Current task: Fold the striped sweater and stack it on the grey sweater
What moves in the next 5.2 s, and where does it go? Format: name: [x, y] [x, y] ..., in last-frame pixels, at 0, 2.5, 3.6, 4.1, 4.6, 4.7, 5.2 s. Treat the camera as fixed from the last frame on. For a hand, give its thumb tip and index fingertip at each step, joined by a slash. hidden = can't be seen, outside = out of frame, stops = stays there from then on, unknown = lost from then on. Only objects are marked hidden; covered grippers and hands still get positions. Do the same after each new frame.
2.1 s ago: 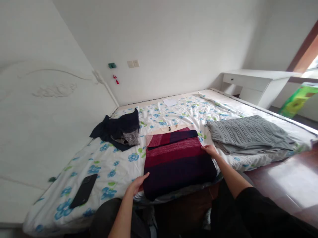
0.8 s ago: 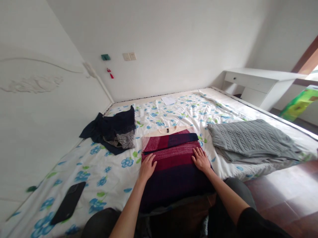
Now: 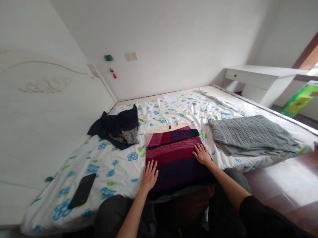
striped sweater: [176, 160] [176, 160] [176, 157] [174, 153] [172, 148] [173, 152] [173, 153]
left hand: [156, 171]/[157, 162] [151, 198]/[148, 197] [145, 144]/[146, 144] [151, 135]/[151, 133] [141, 149]/[141, 146] [141, 155]/[141, 152] [146, 167]/[143, 170]

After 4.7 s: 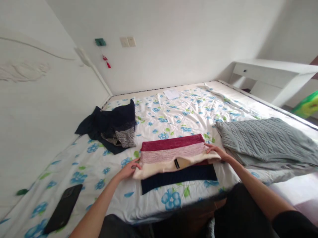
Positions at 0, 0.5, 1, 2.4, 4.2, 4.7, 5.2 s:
striped sweater: [176, 161] [177, 163] [180, 172] [180, 171] [177, 164] [178, 166] [178, 169]
left hand: [138, 164]/[138, 159] [143, 182]/[139, 182] [145, 197]/[139, 194] [151, 168]/[148, 169] unknown
right hand: [207, 150]/[208, 148] [211, 159]/[210, 160] [216, 172]/[217, 168] [208, 152]/[209, 152] [212, 162]/[213, 160] [217, 169]/[218, 160] [199, 184]/[196, 181]

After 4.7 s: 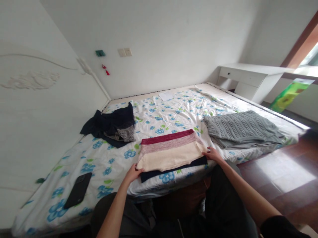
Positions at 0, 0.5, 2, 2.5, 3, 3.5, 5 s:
right hand: [202, 152]/[204, 146] [188, 164]/[186, 162] [185, 164]/[187, 166] [179, 157]/[182, 160] [151, 146]/[152, 141] [175, 138]/[176, 134] [155, 142]/[154, 136]

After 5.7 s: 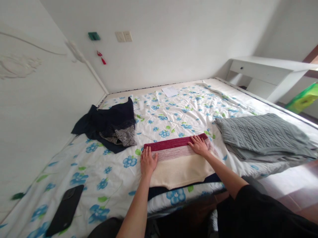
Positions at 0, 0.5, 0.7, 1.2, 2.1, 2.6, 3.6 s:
left hand: [156, 153]/[150, 147] [157, 151]/[154, 145] [173, 148]/[174, 140] [158, 150]/[153, 144] [156, 149]/[147, 144] [156, 149]/[146, 144] [157, 150]/[152, 144]
right hand: [189, 142]/[191, 136] [200, 141]/[204, 135] [200, 141]/[204, 135] [200, 141]/[204, 134] [164, 150]/[165, 143] [201, 138]/[201, 134] [196, 141]/[194, 135]

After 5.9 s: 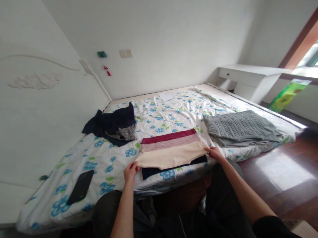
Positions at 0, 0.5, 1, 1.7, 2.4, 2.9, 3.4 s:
left hand: [138, 160]/[138, 162] [160, 167]/[160, 163] [164, 167]/[165, 169] [164, 169]/[163, 173] [164, 148]/[164, 146] [149, 144]/[142, 142] [149, 145]/[143, 142]
right hand: [204, 149]/[207, 152] [197, 156]/[194, 154] [191, 161]/[190, 162] [188, 161]/[190, 165] [186, 161]/[188, 163] [184, 158]/[186, 161] [151, 146]/[152, 139]

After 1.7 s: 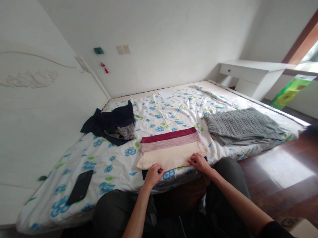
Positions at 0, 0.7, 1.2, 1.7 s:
left hand: [163, 169]/[163, 172] [163, 147]/[163, 145] [149, 143]/[142, 141] [149, 144]/[142, 141]
right hand: [188, 160]/[190, 164] [186, 160]/[188, 162] [183, 157]/[186, 160] [151, 145]/[151, 138]

